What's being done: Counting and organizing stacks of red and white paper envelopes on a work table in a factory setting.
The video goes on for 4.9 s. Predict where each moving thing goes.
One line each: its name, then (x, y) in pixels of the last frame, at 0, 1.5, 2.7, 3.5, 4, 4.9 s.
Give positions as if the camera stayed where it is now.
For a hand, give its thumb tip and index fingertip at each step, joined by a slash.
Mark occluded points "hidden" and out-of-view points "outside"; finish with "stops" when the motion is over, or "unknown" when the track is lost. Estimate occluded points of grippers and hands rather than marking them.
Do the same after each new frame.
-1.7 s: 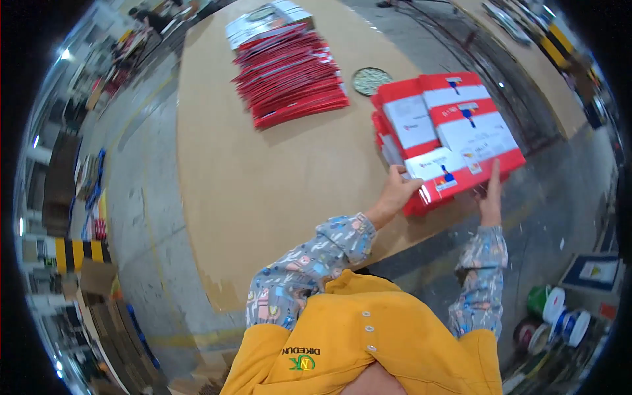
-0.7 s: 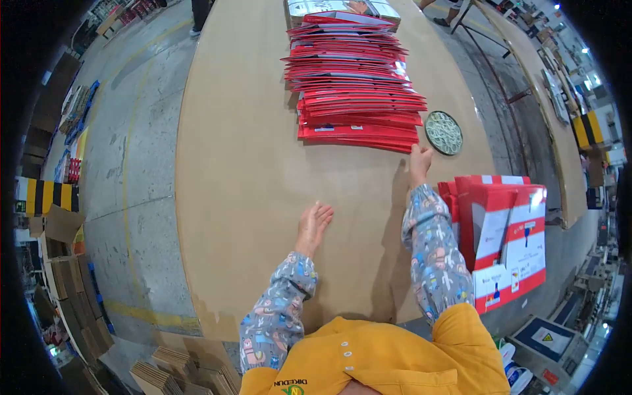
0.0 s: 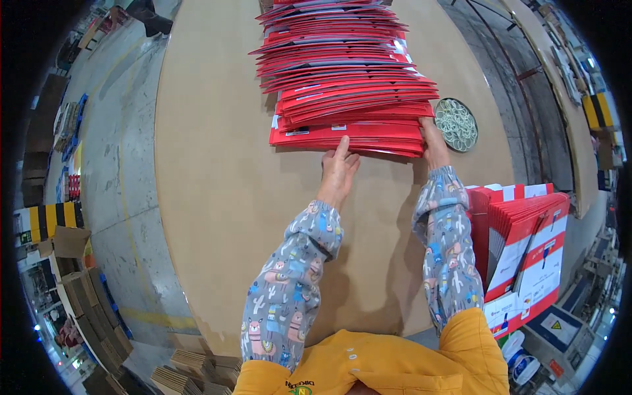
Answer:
bundle of red and white envelopes: (348, 138) (316, 184) (310, 206) (308, 205) (315, 204) (308, 209)
left hand: (344, 138)/(345, 145) (288, 199)/(278, 192) (285, 229)/(270, 223) (286, 232)/(273, 225) (295, 230)/(280, 221) (286, 235)/(274, 226)
right hand: (419, 114)/(415, 114) (417, 120)/(419, 118) (414, 127)/(409, 126) (396, 150)/(400, 145) (415, 127)/(415, 128) (395, 140)/(398, 129)

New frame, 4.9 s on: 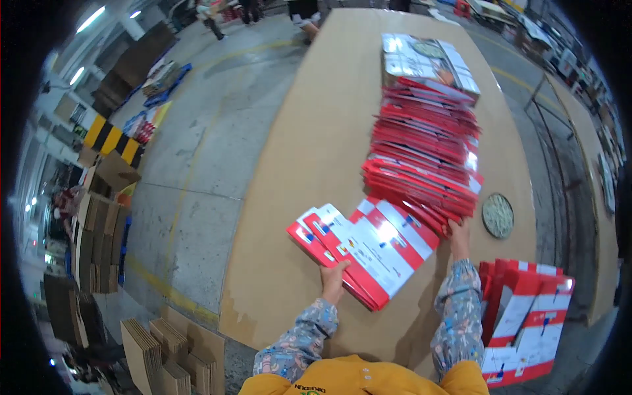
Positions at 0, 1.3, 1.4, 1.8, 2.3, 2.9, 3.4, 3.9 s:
bundle of red and white envelopes: (367, 251) (364, 250) (359, 252) (364, 252) (367, 262) (334, 282) (348, 304) (350, 276)
left hand: (347, 261)/(338, 252) (348, 260)/(336, 249) (346, 258)/(336, 248) (348, 256)/(340, 248) (343, 269)/(341, 262) (320, 307)/(311, 284) (329, 309)/(307, 278) (340, 295)/(319, 273)
right hand: (451, 217)/(455, 210) (458, 227)/(457, 222) (443, 236)/(442, 232) (401, 278)/(402, 273) (368, 311)/(368, 303) (351, 303)/(374, 261) (349, 318)/(354, 278) (344, 293)/(356, 275)

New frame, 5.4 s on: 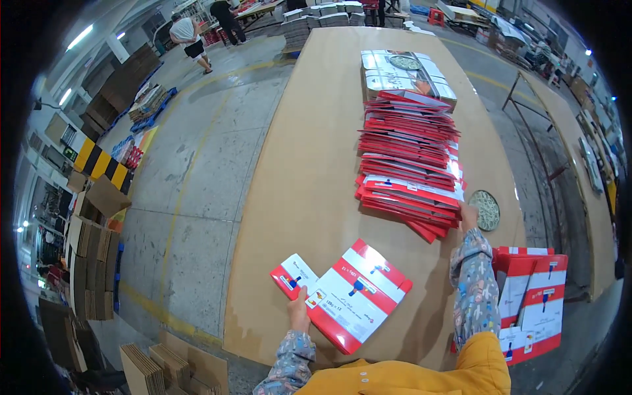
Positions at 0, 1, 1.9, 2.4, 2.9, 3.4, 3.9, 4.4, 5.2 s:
bundle of red and white envelopes: (346, 293) (344, 292) (352, 291) (343, 292) (345, 305) (362, 341) (358, 325) (362, 319) (358, 319)
left hand: (303, 288)/(305, 288) (296, 285)/(302, 282) (304, 282)/(303, 278) (310, 290)/(298, 277) (337, 332)/(311, 297) (351, 346)/(329, 328) (341, 313)/(327, 293) (350, 291)/(343, 285) (353, 293)/(341, 291)
right hand: (459, 201)/(458, 203) (355, 336)/(355, 322) (359, 331)/(361, 321) (372, 329)/(379, 316) (344, 324)/(344, 293) (359, 341)/(363, 325) (341, 309)/(364, 289) (353, 269)/(366, 258) (338, 255)/(341, 255)

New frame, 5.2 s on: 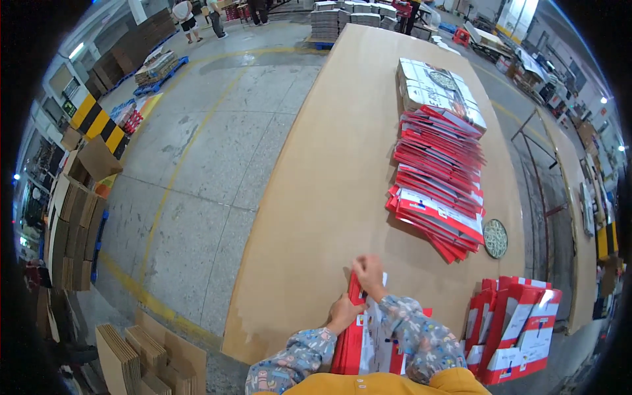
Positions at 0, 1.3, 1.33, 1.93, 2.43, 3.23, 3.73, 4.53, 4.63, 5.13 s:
bundle of red and white envelopes: (370, 331) (380, 313) (380, 314) (371, 333) (369, 319) (365, 322) (366, 322) (363, 318) (361, 318) (371, 316)
left hand: (367, 304)/(352, 300) (368, 290)/(351, 284) (367, 290)/(349, 283) (364, 300)/(351, 292) (364, 296)/(349, 290) (358, 284)/(344, 268) (361, 290)/(345, 272) (362, 287)/(343, 282) (359, 286)/(342, 282) (369, 288)/(366, 275)
right hand: (359, 264)/(361, 264) (332, 357)/(333, 353) (339, 359)/(342, 356) (348, 263)/(353, 263) (375, 276)/(380, 270) (366, 284)/(370, 278) (367, 289)/(372, 280) (366, 279)/(371, 273) (365, 278)/(369, 272) (385, 272)/(398, 262)

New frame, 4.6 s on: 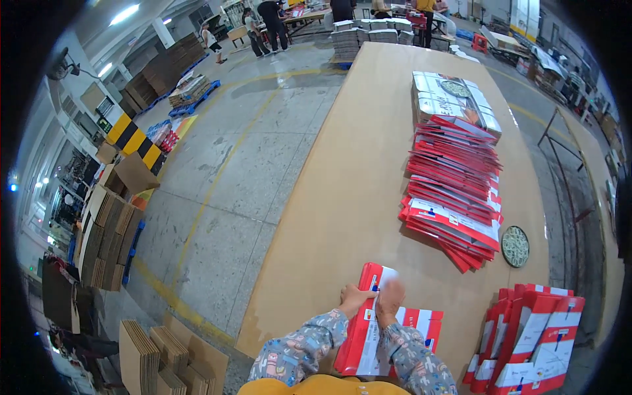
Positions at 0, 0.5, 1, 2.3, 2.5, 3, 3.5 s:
bundle of red and white envelopes: (376, 326) (380, 321) (377, 334) (383, 348) (377, 354) stops
left hand: (376, 294)/(361, 291) (379, 293)/(378, 281) (360, 351)/(350, 316) (373, 357)/(360, 338) stops
right hand: (383, 287)/(387, 281) (397, 279)/(410, 269) (369, 346)/(384, 323) (378, 383)/(374, 378) (376, 380)/(368, 375) stops

